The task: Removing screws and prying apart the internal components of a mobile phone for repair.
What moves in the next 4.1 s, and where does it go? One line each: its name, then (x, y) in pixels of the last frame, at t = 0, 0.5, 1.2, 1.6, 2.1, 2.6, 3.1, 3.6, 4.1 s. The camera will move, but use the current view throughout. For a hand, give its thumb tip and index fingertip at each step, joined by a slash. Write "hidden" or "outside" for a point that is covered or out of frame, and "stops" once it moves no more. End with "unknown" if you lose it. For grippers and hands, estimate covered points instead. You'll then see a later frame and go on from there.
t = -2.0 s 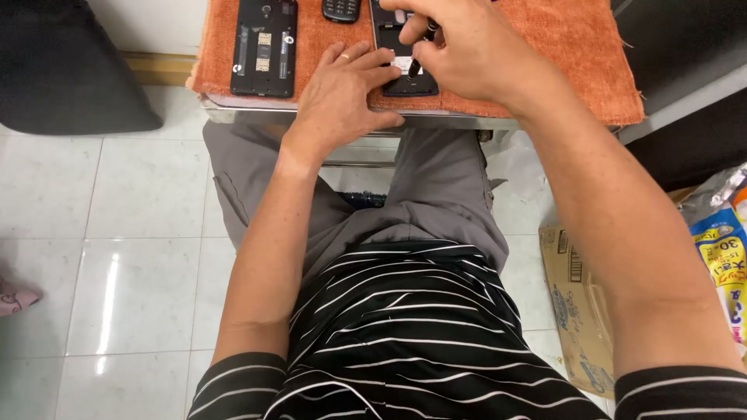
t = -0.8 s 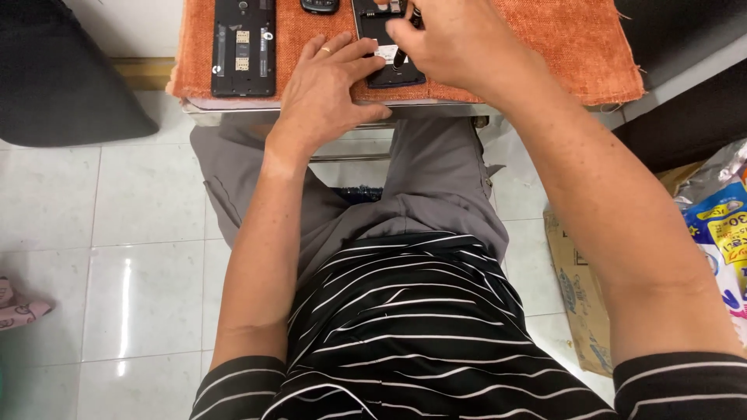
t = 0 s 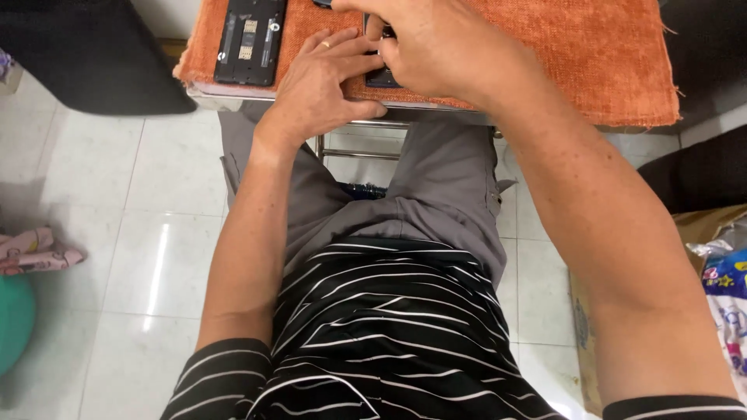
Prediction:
small black screwdriver: (388, 35) (406, 39) (398, 40) (399, 25) (398, 28) (401, 29) (408, 36) stops
left hand: (379, 108)/(398, 60) (379, 110)/(384, 66) (380, 110)/(385, 63) (384, 112)/(385, 61) (382, 109)/(386, 61) (386, 112)/(389, 62) (382, 111)/(383, 62) (393, 103)/(398, 17) (389, 112)/(388, 61)
right hand: (392, 37)/(337, 9) (400, 25)/(390, 2) (397, 25)/(412, 15) (398, 18)/outside (393, 23)/outside (397, 13)/outside (403, 30)/(406, 37) (408, 24)/(373, 0) (395, 32)/(374, 16)

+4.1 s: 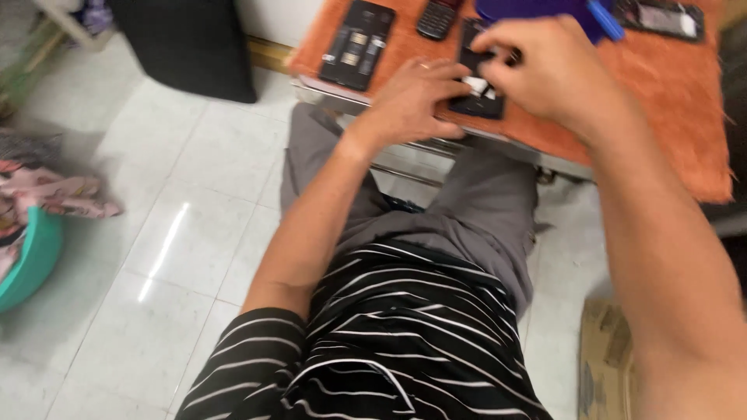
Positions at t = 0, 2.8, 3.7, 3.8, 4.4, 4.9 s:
right hand: (493, 65)/(477, 49) (507, 66)/(531, 74) (499, 66)/(466, 51) (497, 58)/(484, 42) (498, 61)/(467, 39) (501, 64)/(468, 21)

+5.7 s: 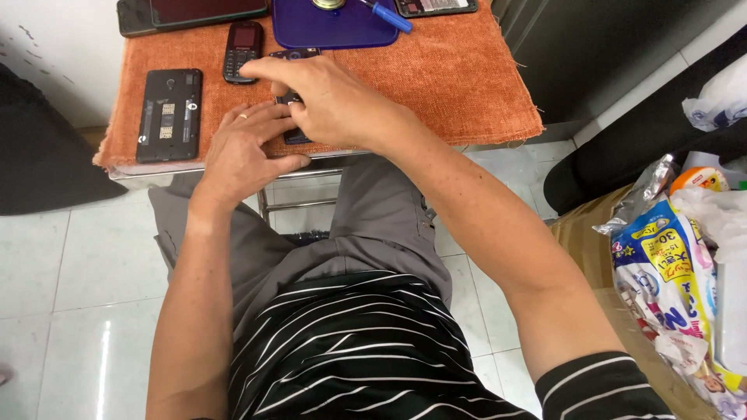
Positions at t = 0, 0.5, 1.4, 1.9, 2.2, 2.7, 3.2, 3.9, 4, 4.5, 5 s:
left hand: (307, 161)/(301, 121) (301, 162)/(294, 125) (303, 164)/(292, 128) (303, 163)/(290, 128) (301, 163)/(292, 127) (303, 162)/(294, 124) (298, 156)/(288, 100) (299, 157)/(296, 103) (297, 164)/(291, 116) (302, 162)/(291, 126) (301, 161)/(290, 125)
right hand: (298, 101)/(247, 72) (283, 96)/(270, 75) (292, 104)/(275, 99) (287, 91)/(293, 92) (296, 89)/(313, 90) (291, 87)/(259, 73) (304, 99)/(252, 80) (283, 89)/(292, 97) (288, 87)/(283, 88) (297, 102)/(281, 103) (294, 102)/(300, 102)

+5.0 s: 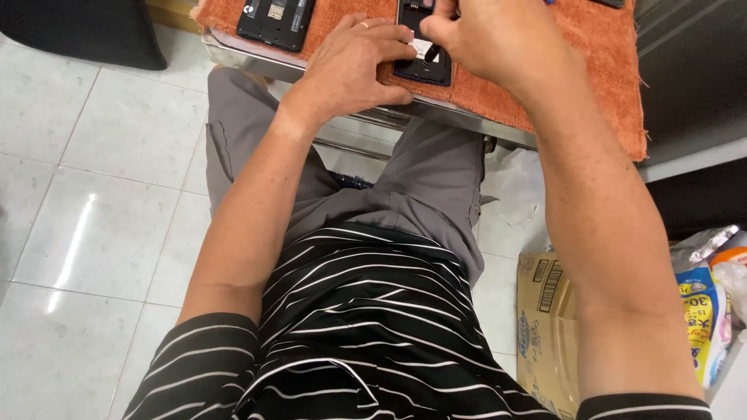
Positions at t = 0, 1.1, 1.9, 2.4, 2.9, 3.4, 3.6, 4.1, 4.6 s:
left hand: (409, 98)/(411, 55) (409, 98)/(411, 57) (410, 111)/(416, 48) (411, 109)/(417, 51) (408, 109)/(424, 44) (421, 105)/(434, 50) (419, 107)/(428, 54) (417, 105)/(427, 55) (410, 107)/(412, 58)
right hand: (442, 29)/(449, 32) (442, 16)/(436, 6) (459, 35)/(443, 24) (444, 18)/(457, 15) (445, 24)/outside (432, 18)/(422, 16) (450, 28)/(404, 2) (436, 23)/(408, 0) (447, 13)/outside

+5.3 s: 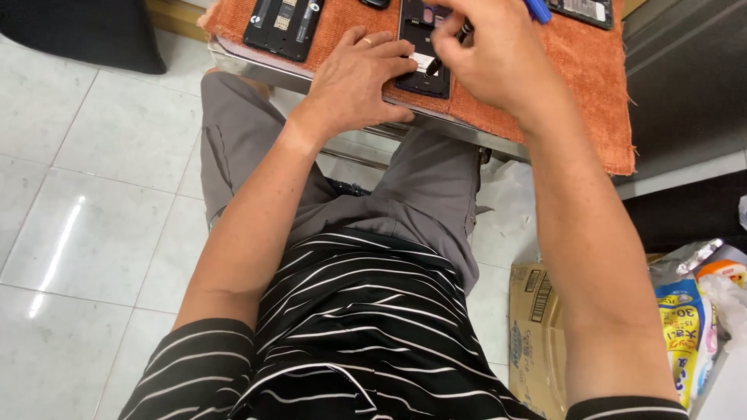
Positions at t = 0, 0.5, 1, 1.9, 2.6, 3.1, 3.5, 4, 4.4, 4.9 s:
right hand: (448, 43)/(423, 11) (449, 35)/(410, 10) (445, 35)/(436, 29) (438, 41)/(411, 14) (446, 33)/(433, 20) (449, 46)/(429, 34) (456, 49)/(433, 23) (446, 35)/(461, 41) (447, 34)/(447, 33) (452, 46)/(436, 32)

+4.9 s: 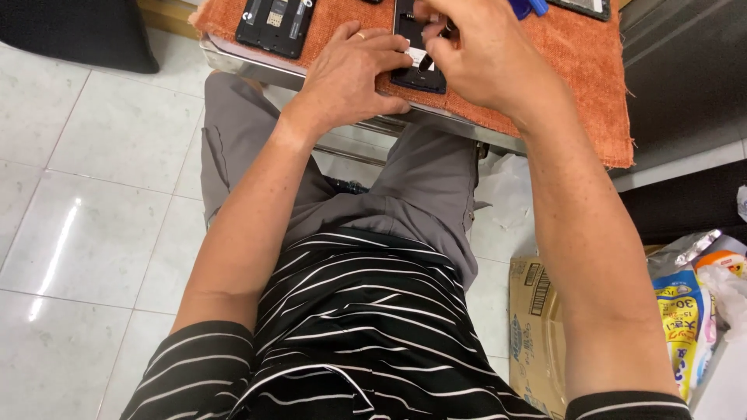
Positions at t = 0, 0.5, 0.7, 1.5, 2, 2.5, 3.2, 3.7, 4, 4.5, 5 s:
left hand: (408, 108)/(408, 64) (406, 106)/(407, 63) (407, 106)/(408, 63) (407, 107)/(406, 64) (408, 107)/(407, 64) (407, 107)/(407, 63) (408, 108)/(407, 64) (408, 104)/(413, 52) (402, 106)/(423, 36) (404, 107)/(427, 41) (404, 107)/(407, 67)
right hand: (446, 40)/(430, 26) (440, 30)/(423, 12) (448, 45)/(423, 23) (441, 36)/(451, 31) (439, 35)/(442, 46) (435, 33)/(455, 47) (435, 30)/(413, 12) (449, 43)/outside (442, 36)/(425, 18) (440, 41)/(401, 7) (438, 29)/(423, 10)

